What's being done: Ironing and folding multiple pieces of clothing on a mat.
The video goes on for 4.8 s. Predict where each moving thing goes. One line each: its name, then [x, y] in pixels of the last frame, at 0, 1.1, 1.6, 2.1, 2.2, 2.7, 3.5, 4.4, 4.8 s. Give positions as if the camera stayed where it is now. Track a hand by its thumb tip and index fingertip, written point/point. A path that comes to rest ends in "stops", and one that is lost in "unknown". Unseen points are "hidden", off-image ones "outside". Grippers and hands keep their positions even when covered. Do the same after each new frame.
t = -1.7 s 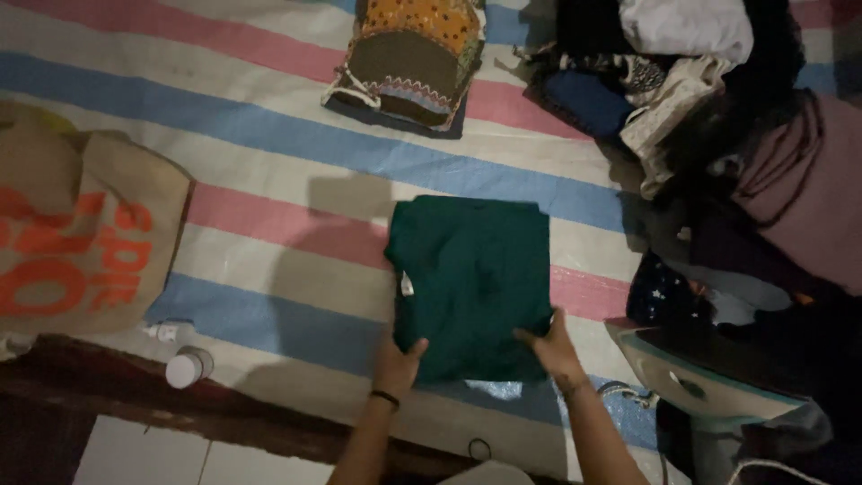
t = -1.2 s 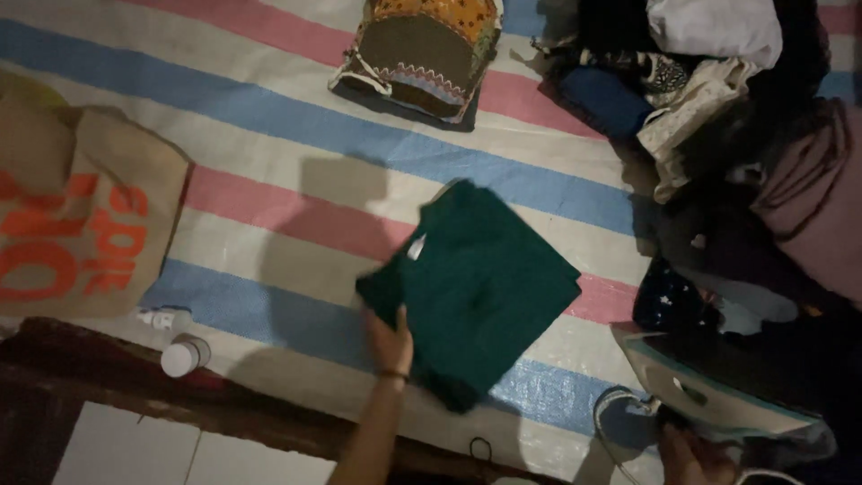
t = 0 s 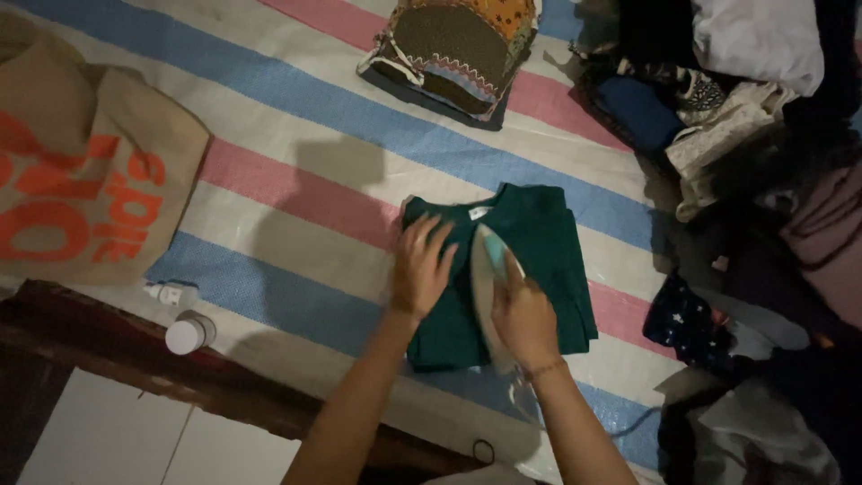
white and teal clothes iron: [498, 294] [543, 270] [549, 267] [549, 262] [549, 267] [536, 259] stops
left hand: [458, 250]/[451, 223] [384, 166]/[382, 164] [451, 172]/[455, 178] [435, 165]/[440, 176] [444, 173]/[448, 180] [452, 213]/[441, 169] [446, 207]/[443, 202] [449, 205]/[446, 200] [451, 202]/[450, 199]
right hand: [499, 284]/[508, 250] [551, 262]/[565, 232] [550, 261]/[567, 233] [553, 261]/[572, 233] [552, 263]/[570, 233] [457, 203]/[448, 182] [456, 199]/[447, 189] [460, 198]/[455, 194] [464, 192]/[463, 186]

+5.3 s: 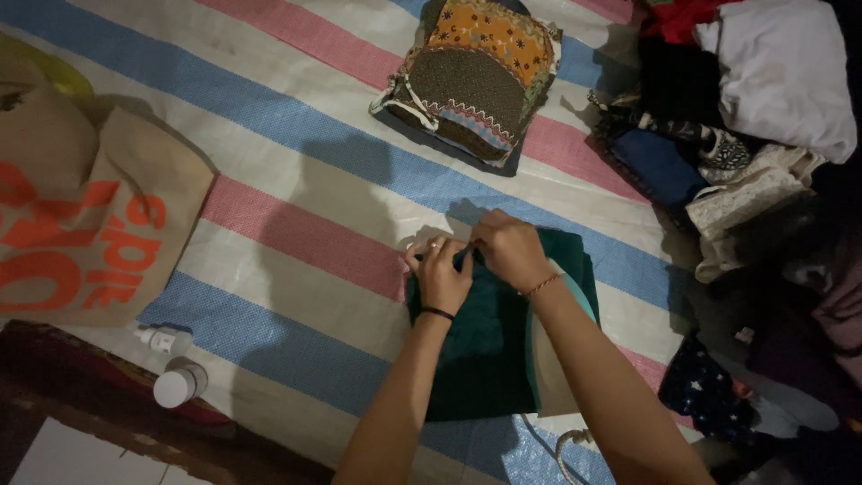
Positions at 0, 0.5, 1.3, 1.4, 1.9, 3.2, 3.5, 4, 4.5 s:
white and teal clothes iron: [562, 344] [562, 344] [562, 344] [562, 344] [562, 344] [562, 344] [562, 344] [566, 352] [544, 326]
left hand: [471, 252]/[464, 248] [469, 255]/[466, 246] [477, 260]/[466, 253] [476, 256]/[465, 251] [468, 261]/[470, 256] [460, 268]/[460, 260] [467, 255]/[456, 261] [473, 239]/[478, 224] [472, 238]/[469, 221]
right hand: [480, 244]/[476, 241] [486, 243]/[484, 234] [483, 255]/[481, 246] [485, 251]/[482, 246] [487, 245]/[485, 238] [481, 266]/[485, 271] [512, 261]/[507, 270] [564, 356]/[592, 324] [541, 312]/[558, 274]

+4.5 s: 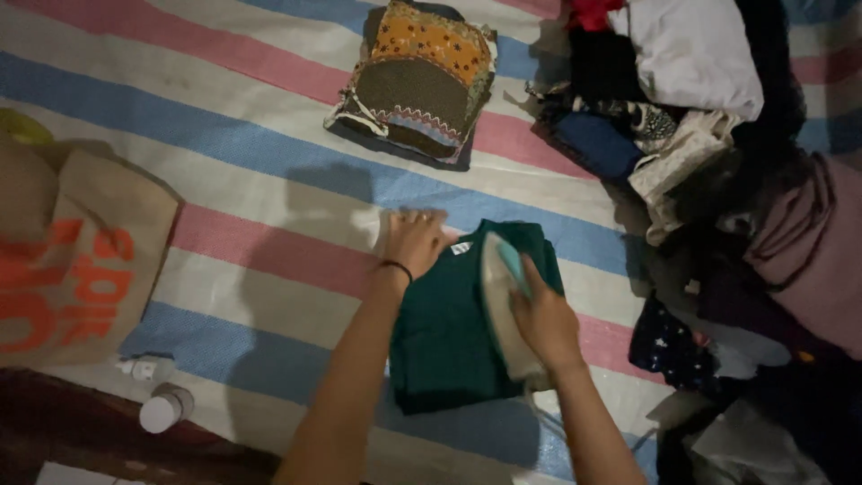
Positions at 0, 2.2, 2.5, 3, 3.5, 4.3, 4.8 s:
dark green folded shirt: [469, 317] [469, 255] [454, 20] [431, 58] [427, 60] [430, 47] [430, 47]
white and teal clothes iron: [513, 307] [710, 475] stops
mauve pink trousers: [808, 242] [808, 242] [808, 242] [808, 242] [808, 242] [808, 242] [856, 267]
left hand: [444, 235]/[440, 220] [440, 240]/[433, 217] outside [371, 69]/[334, 76] [408, 100]/[361, 114] [498, 141]/[476, 84] [815, 300]/outside
right hand: [514, 297]/[526, 259] [530, 396]/[544, 372] [522, 331]/[536, 304] [521, 331]/[530, 314] [521, 332]/[530, 311] [518, 332]/[532, 305] [489, 391]/[504, 370]

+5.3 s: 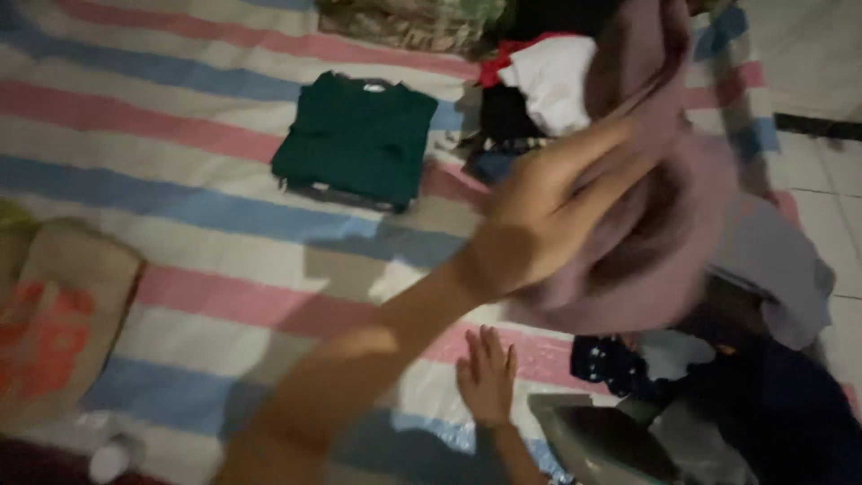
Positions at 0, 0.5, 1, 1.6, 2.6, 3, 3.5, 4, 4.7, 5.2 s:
mauve pink trousers: [640, 216] [390, 374] [402, 329] [380, 335] [284, 210] [427, 283] [462, 376] [454, 380] [454, 382] [462, 380]
left hand: [621, 197]/[631, 160] [328, 351]/[302, 342] [253, 327]/[255, 329] [214, 348]/[238, 349] outside [293, 372]/[278, 218] [420, 351]/[420, 340] [412, 416]/[373, 383] [442, 439]/[441, 399] [419, 416]/[417, 389]
right hand: [464, 363]/[473, 338] [467, 374]/[476, 350] [511, 340]/[505, 333] [477, 371]/[489, 337] [584, 371]/[591, 236] [431, 413]/[431, 390] [505, 436]/[515, 402] [429, 374]/[421, 359] [422, 367]/[404, 355] [398, 355]/[371, 332]

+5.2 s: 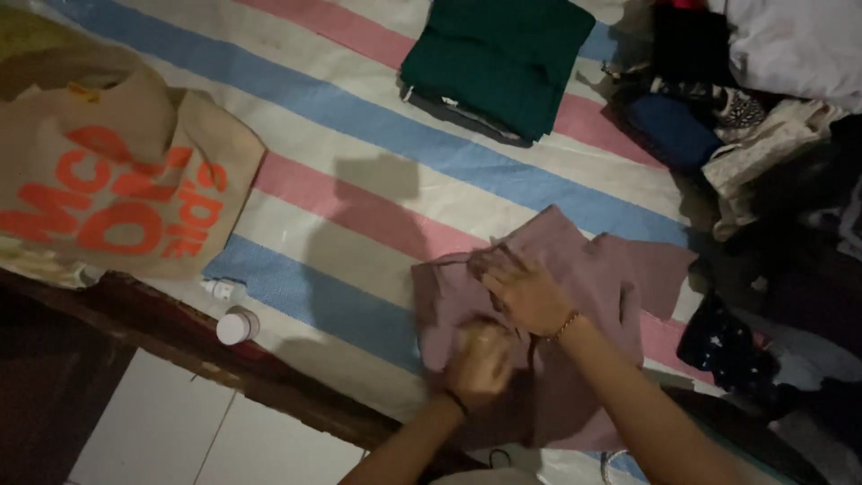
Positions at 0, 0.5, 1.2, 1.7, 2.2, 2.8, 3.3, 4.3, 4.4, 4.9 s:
mauve pink trousers: [539, 330] [537, 343] [527, 340] [529, 336] [547, 345] [557, 350] [569, 356] [561, 357] stops
left hand: [499, 356]/[501, 331] [392, 267]/[387, 262] [226, 306]/[171, 309] [189, 311]/[191, 327] [512, 276]/[502, 256] [549, 255]/[518, 246] [561, 261]/[536, 238] [571, 290]/[571, 258] [568, 289]/[569, 261] [562, 293]/[560, 260]
right hand: [496, 295]/[474, 267] [503, 296]/[488, 268] [488, 298]/[479, 255] [511, 271]/[507, 246] [582, 278]/[571, 261] [604, 257]/[612, 240] [610, 309]/[601, 288] [583, 311]/[593, 296] [585, 312]/[601, 293] [594, 310]/[595, 300]

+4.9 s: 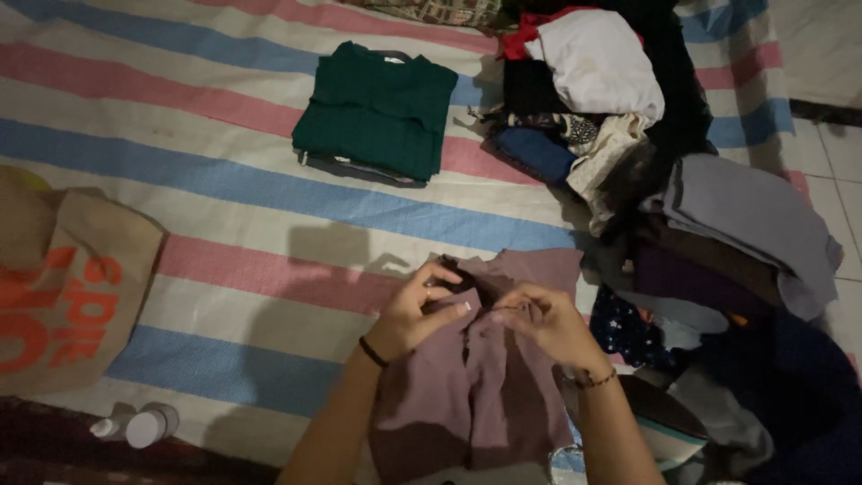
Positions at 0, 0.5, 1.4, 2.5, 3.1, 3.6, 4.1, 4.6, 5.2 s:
mauve pink trousers: [474, 366] [478, 367] [476, 365] [480, 345] [504, 189] [587, 150] [506, 122] [396, 254] [364, 291]
left hand: [463, 310]/[458, 283] [473, 305]/[475, 300] [467, 286]/[468, 286] [404, 320]/[406, 278] [331, 55]/[303, 5] outside [413, 225]/[448, 194] [183, 322]/[193, 305] [78, 380]/[94, 376]
right hand: [496, 321]/[495, 312] [480, 316]/[488, 311] [492, 296]/[496, 284] [594, 266]/[594, 252] [805, 80]/[823, 21] unknown

